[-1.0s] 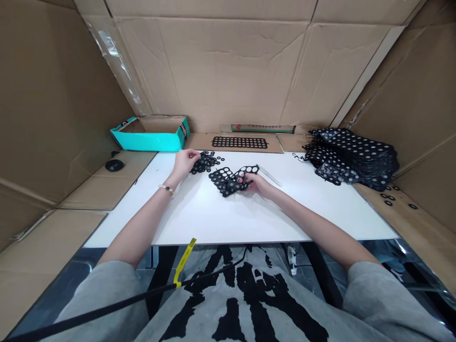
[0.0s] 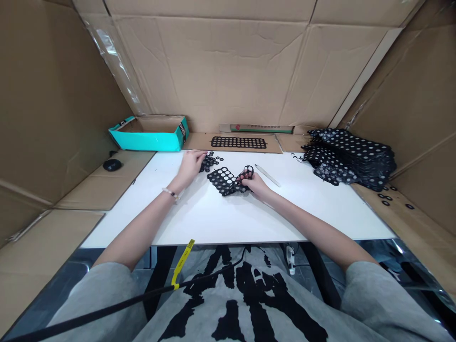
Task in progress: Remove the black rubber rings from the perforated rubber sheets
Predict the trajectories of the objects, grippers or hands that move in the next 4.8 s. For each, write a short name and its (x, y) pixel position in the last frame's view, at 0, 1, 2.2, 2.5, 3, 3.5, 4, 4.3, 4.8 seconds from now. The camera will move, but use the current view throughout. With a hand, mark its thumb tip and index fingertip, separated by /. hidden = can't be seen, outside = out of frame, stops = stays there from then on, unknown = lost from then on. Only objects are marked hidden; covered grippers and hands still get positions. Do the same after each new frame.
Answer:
black perforated rubber sheet: (231, 181) (234, 180) (240, 175) (239, 178) (232, 179) (237, 175) (233, 172) (241, 175) (239, 179)
left hand: (207, 156)/(211, 157) (230, 180)/(229, 179) (235, 185)/(235, 183) (230, 177)/(229, 179) (216, 168)/(215, 164) (235, 181)/(234, 181) (201, 156)/(201, 155) (231, 174)/(228, 171) (234, 182)/(232, 183)

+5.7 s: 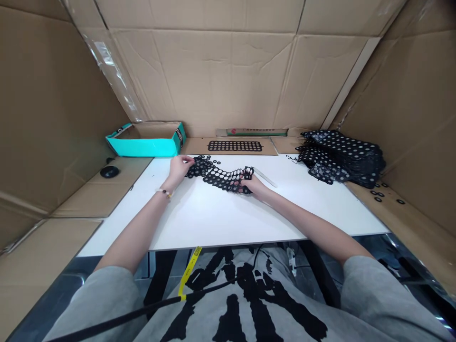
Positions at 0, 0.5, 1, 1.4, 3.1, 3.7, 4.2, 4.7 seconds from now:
black perforated rubber sheet: (228, 181) (238, 181) (238, 183) (237, 184) (257, 185) stops
round black earbud case: (109, 172) (109, 172) (109, 172) (109, 172) (147, 166) (214, 213) (209, 211) (207, 214)
left hand: (193, 162)/(193, 161) (236, 191)/(234, 186) (237, 190)/(236, 188) (231, 188)/(235, 190) (158, 174)/(151, 163) (208, 214)/(216, 210) (203, 205)/(216, 218) (212, 230)/(204, 201)
right hand: (241, 186)/(242, 178) (237, 183)/(239, 175) (236, 185)/(237, 177) (234, 188)/(236, 181) (270, 248)/(263, 239) (217, 223)/(217, 206) (216, 224)/(208, 200) (217, 227)/(213, 205)

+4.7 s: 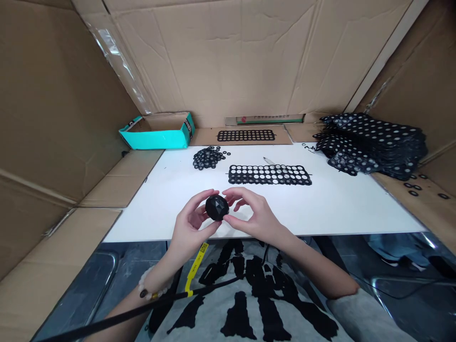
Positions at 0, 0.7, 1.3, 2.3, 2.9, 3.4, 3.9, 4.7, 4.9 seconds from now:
round black earbud case: (217, 207) (219, 211) (215, 209) (216, 215) (207, 224) (207, 225) (201, 220) (207, 222) (206, 223)
left hand: (222, 223)/(213, 193) (214, 217)/(218, 200) (221, 220)/(211, 196) (220, 222)/(220, 209) (205, 208)/(222, 212) (203, 209)/(220, 211) (197, 203)/(215, 203) (203, 205)/(216, 204) (201, 205)/(215, 204)
right hand: (227, 220)/(222, 197) (222, 225)/(217, 201) (222, 219)/(216, 198) (220, 229)/(216, 212) unknown

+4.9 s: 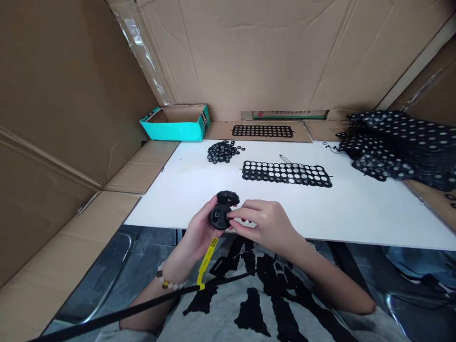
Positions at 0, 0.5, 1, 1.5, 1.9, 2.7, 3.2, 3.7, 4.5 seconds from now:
black perforated rubber sheet: (286, 174) (286, 174) (286, 174) (283, 170) (292, 167) (293, 168) (295, 170) (293, 169) (289, 172)
round black earbud case: (221, 214) (170, 178) (153, 167) (138, 157) stops
white pen-shaped tool: (286, 160) (286, 160) (286, 160) (282, 159) (310, 136) (283, 164) (295, 165) (298, 171) (292, 157)
left hand: (216, 197)/(229, 196) (172, 176)/(168, 163) unknown
right hand: (235, 220)/(230, 218) (271, 205)/(263, 204) (303, 167)/(300, 169) (284, 162)/(283, 155) (307, 139)/(309, 133) (266, 166)/(273, 159) (285, 160)/(276, 163) (276, 173)/(275, 174) (270, 164)/(265, 159)

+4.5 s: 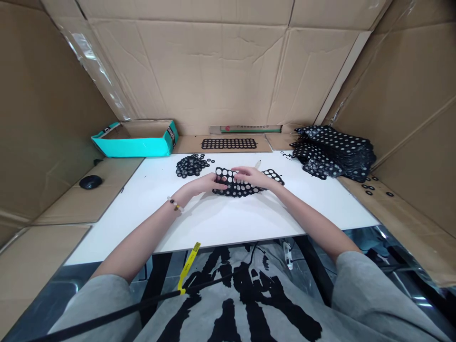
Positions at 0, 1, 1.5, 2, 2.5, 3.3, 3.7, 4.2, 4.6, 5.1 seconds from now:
left hand: (228, 188)/(227, 185) (229, 189)/(224, 189) (229, 189)/(228, 189) (227, 187)/(227, 190) (194, 161)/(193, 160) (215, 175)/(214, 174) (206, 166)/(204, 167) (224, 181)/(224, 176) (197, 162)/(197, 162) (225, 183)/(226, 177)
right hand: (238, 177)/(234, 172) (256, 166)/(251, 162) (235, 189)/(239, 189) (231, 188)/(238, 188) (231, 187)/(238, 189) (228, 186)/(236, 187) (233, 185)/(232, 186) (228, 186)/(236, 185) (231, 185)/(238, 185) (232, 179)/(233, 181)

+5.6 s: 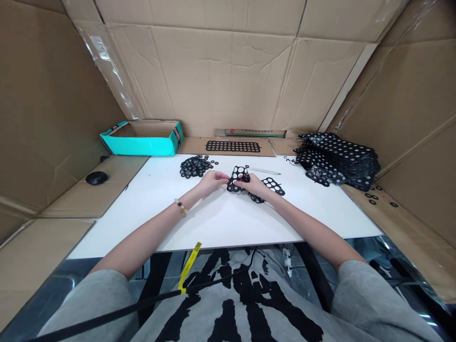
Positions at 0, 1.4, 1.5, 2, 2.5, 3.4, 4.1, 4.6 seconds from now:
left hand: (228, 180)/(229, 178) (214, 167)/(212, 165) (203, 162)/(202, 160) (235, 184)/(234, 180) (210, 164)/(210, 162) (229, 178)/(227, 176) (228, 180)/(229, 174) (208, 160)/(208, 161)

